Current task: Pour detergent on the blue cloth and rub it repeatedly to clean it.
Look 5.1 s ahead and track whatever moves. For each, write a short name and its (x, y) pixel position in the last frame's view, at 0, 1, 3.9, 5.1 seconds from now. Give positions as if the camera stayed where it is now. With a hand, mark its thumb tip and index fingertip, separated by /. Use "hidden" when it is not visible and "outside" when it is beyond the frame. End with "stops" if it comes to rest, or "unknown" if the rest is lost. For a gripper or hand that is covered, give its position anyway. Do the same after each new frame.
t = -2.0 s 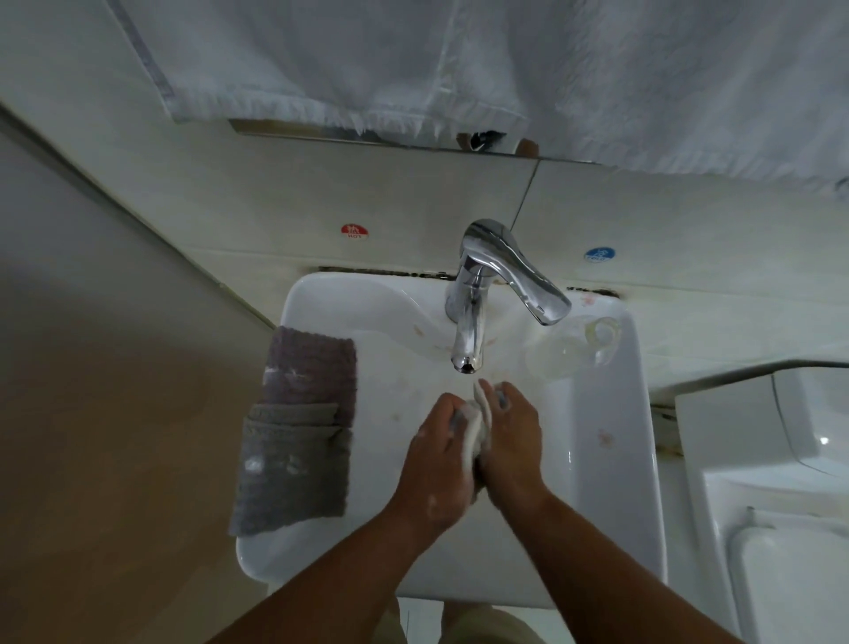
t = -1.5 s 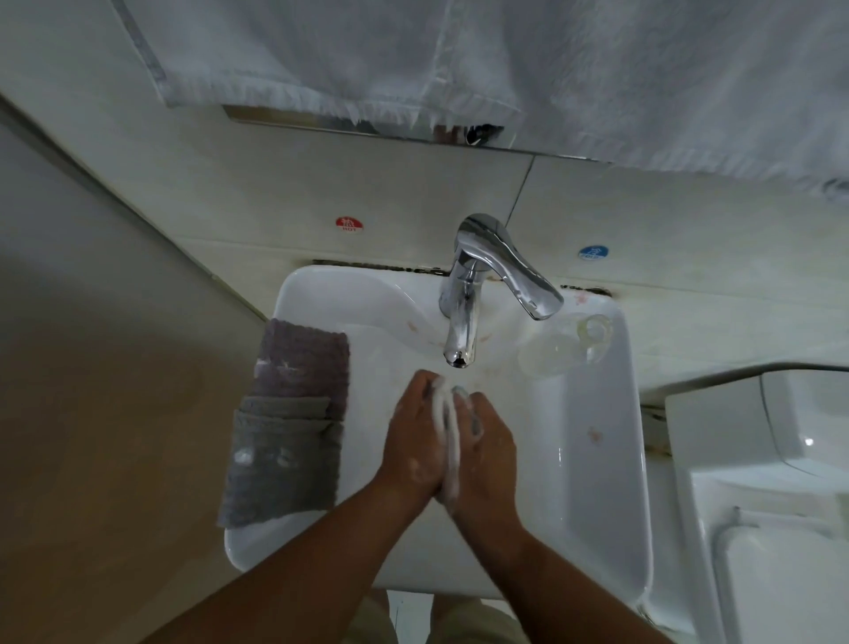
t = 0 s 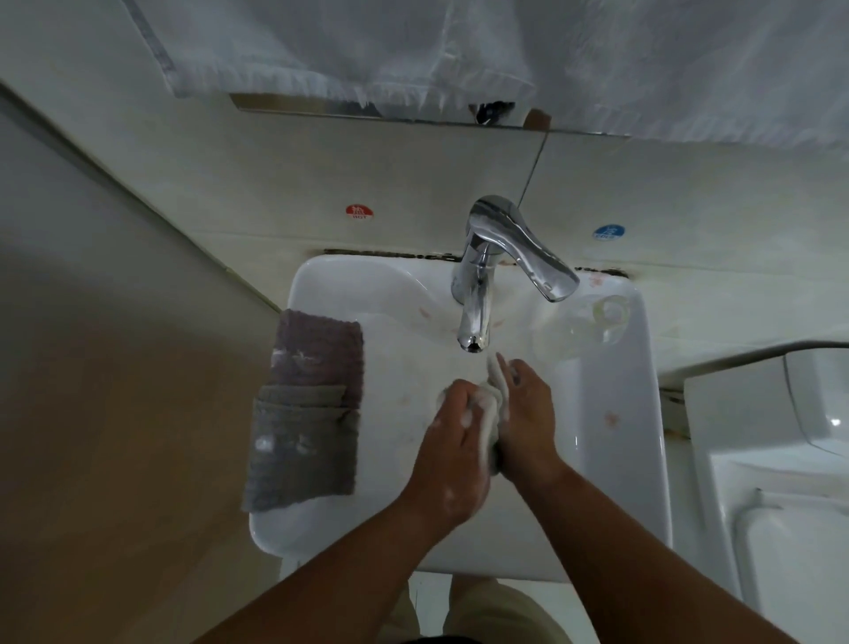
blue cloth: (495, 417) (490, 413) (472, 414) (511, 380)
left hand: (485, 395)/(487, 412) (473, 391)/(484, 418) (460, 370)/(443, 368) (487, 346)/(470, 362)

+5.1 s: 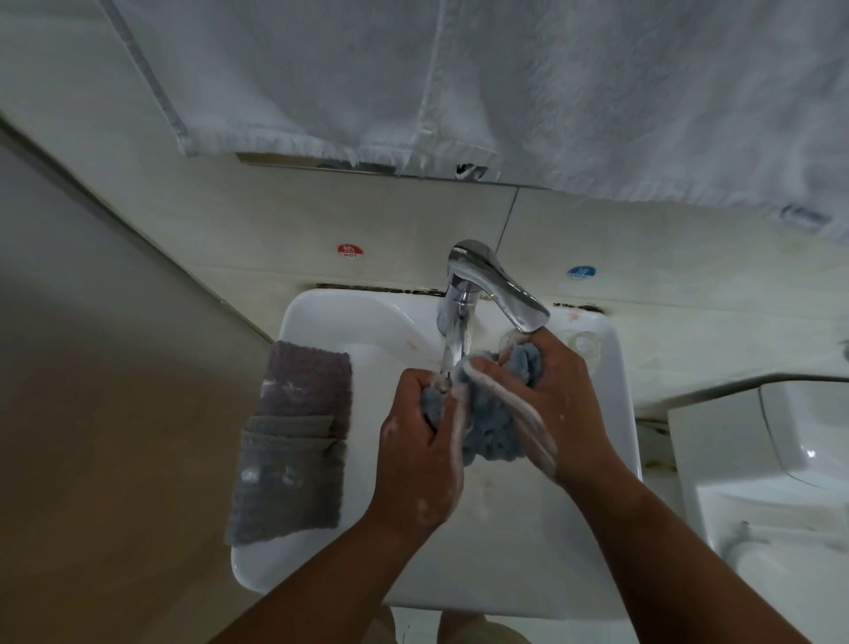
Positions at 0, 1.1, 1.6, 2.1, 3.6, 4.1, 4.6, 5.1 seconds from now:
blue cloth: (488, 412) (421, 442) (442, 422) (475, 434) (468, 437) (447, 438) (449, 442) (442, 428)
left hand: (466, 379)/(451, 394) (402, 421)/(397, 430) (434, 395)/(425, 408) (477, 375)/(465, 395) (461, 402)/(466, 412) (413, 406)/(411, 415) (404, 413)/(406, 418) (453, 405)/(444, 401)
right hand: (467, 358)/(497, 375) (440, 390)/(434, 416) (462, 365)/(460, 391) (485, 393)/(482, 407) (466, 384)/(464, 396) (474, 392)/(471, 401) (493, 391)/(479, 418) (461, 397)/(445, 396)

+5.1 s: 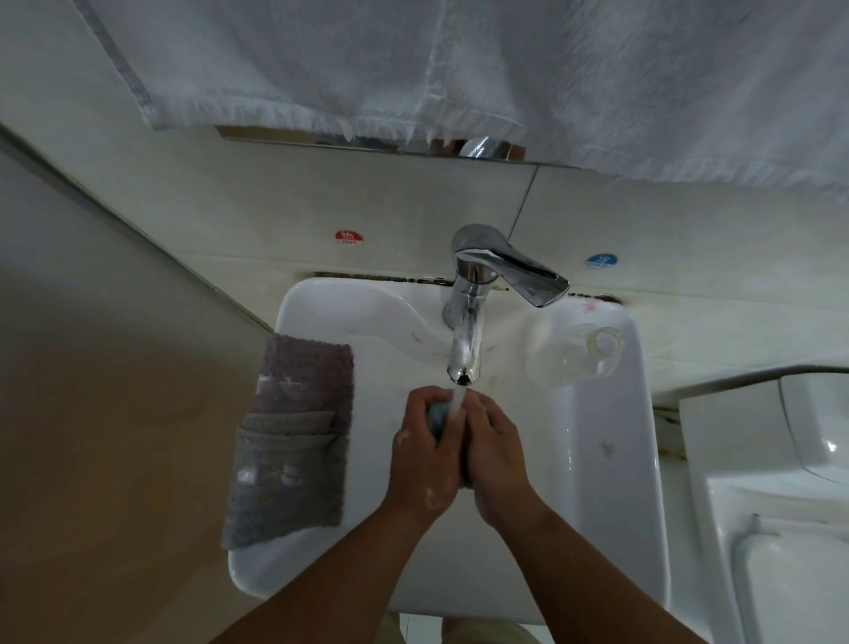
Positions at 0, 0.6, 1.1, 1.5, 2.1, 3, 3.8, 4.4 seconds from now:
left hand: (460, 403)/(451, 399) (448, 403)/(446, 412) (440, 384)/(452, 409) (441, 402)/(445, 384) (439, 386)/(454, 415) (442, 391)/(439, 393) (436, 390)/(443, 394) (397, 390)/(402, 404)
right hand: (469, 394)/(452, 393) (453, 405)/(456, 416) (473, 380)/(456, 411) (456, 405)/(451, 391) (479, 378)/(460, 413) (461, 392)/(455, 415) (461, 397)/(453, 405) (487, 382)/(486, 402)

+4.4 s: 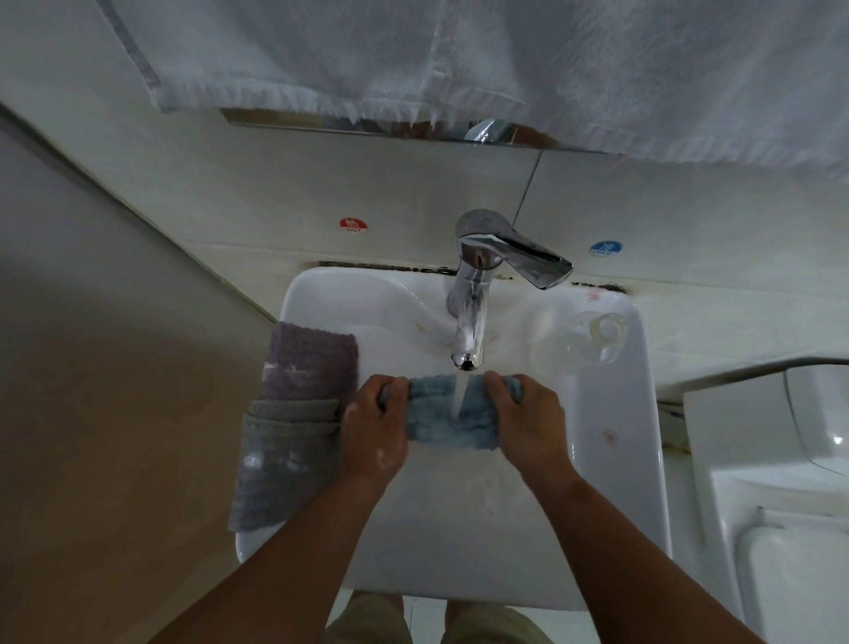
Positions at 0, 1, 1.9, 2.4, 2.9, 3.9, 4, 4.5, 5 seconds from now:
left hand: (401, 378)/(406, 392) (446, 387)/(437, 373) (429, 380)/(449, 405) (447, 374)/(449, 376) (449, 377)/(460, 392) (433, 380)/(440, 366) (434, 385)/(439, 361) (430, 377)/(450, 409) (438, 382)/(445, 380)
right hand: (490, 370)/(489, 391) (457, 391)/(467, 362) (472, 369)/(445, 402) (461, 383)/(453, 377) (474, 368)/(461, 405) (448, 381)/(451, 383) (445, 389)/(446, 376) (460, 370)/(452, 409) (456, 381)/(451, 387)

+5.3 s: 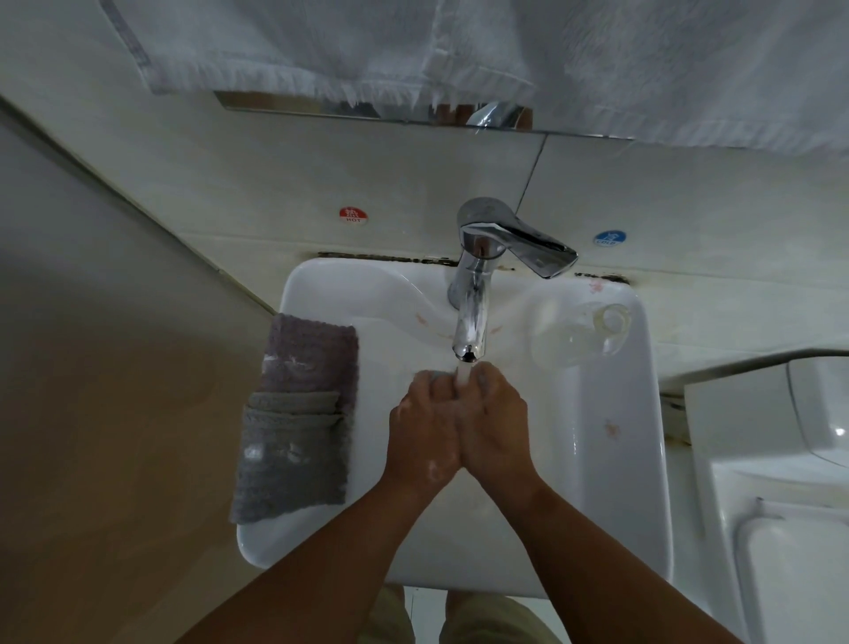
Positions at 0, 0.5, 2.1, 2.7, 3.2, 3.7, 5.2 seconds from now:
blue cloth: (458, 398) (452, 391) (451, 392) (460, 407) (528, 379) (532, 361) (458, 442)
chrome faucet lever: (520, 238) (520, 238) (520, 238) (520, 238) (520, 238) (518, 254) (521, 257)
left hand: (471, 423)/(455, 395) (443, 375)/(446, 362) (437, 371)/(447, 368) (469, 399)/(451, 388) (513, 349)/(528, 364) (519, 331)/(536, 340) (447, 403)/(452, 405)
right hand: (462, 370)/(460, 394) (452, 375)/(454, 368) (452, 370)/(455, 376) (464, 367)/(460, 394) (534, 339)/(518, 359) (531, 316)/(518, 336) (456, 412)/(454, 409)

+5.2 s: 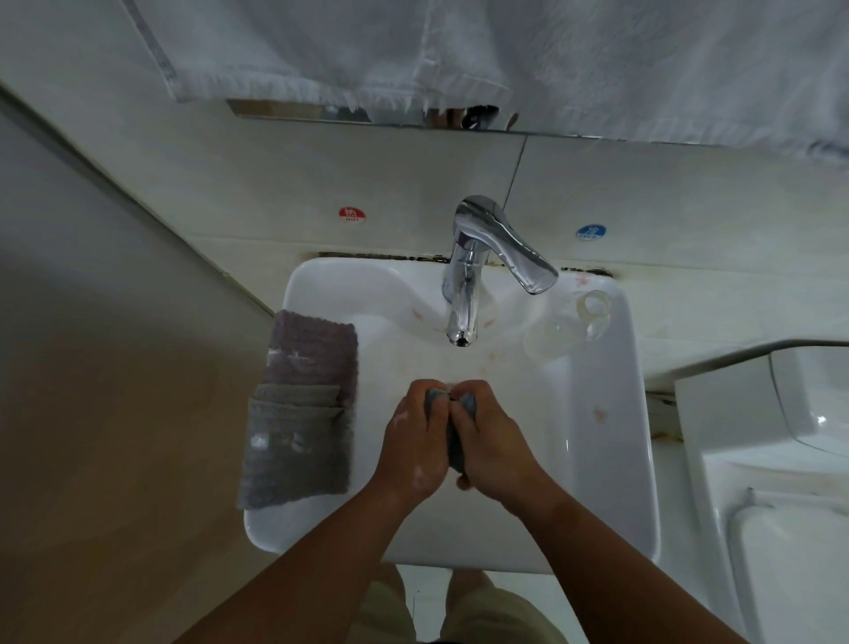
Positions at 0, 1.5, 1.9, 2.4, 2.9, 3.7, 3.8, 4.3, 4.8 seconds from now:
left hand: (443, 388)/(448, 391) (399, 379)/(404, 395) (407, 397)/(403, 400) (397, 411)/(394, 397) (383, 426)/(385, 388) (383, 437)/(383, 439) (382, 452)/(387, 454) (379, 408)/(380, 387) (389, 410)/(383, 410)
right hand: (452, 397)/(450, 395) (467, 401)/(468, 399) (502, 380)/(504, 407) (509, 392)/(507, 396) (512, 421)/(516, 392) (527, 424)/(526, 427) (522, 435)/(523, 440) (522, 401)/(527, 388) (529, 394)/(533, 395)

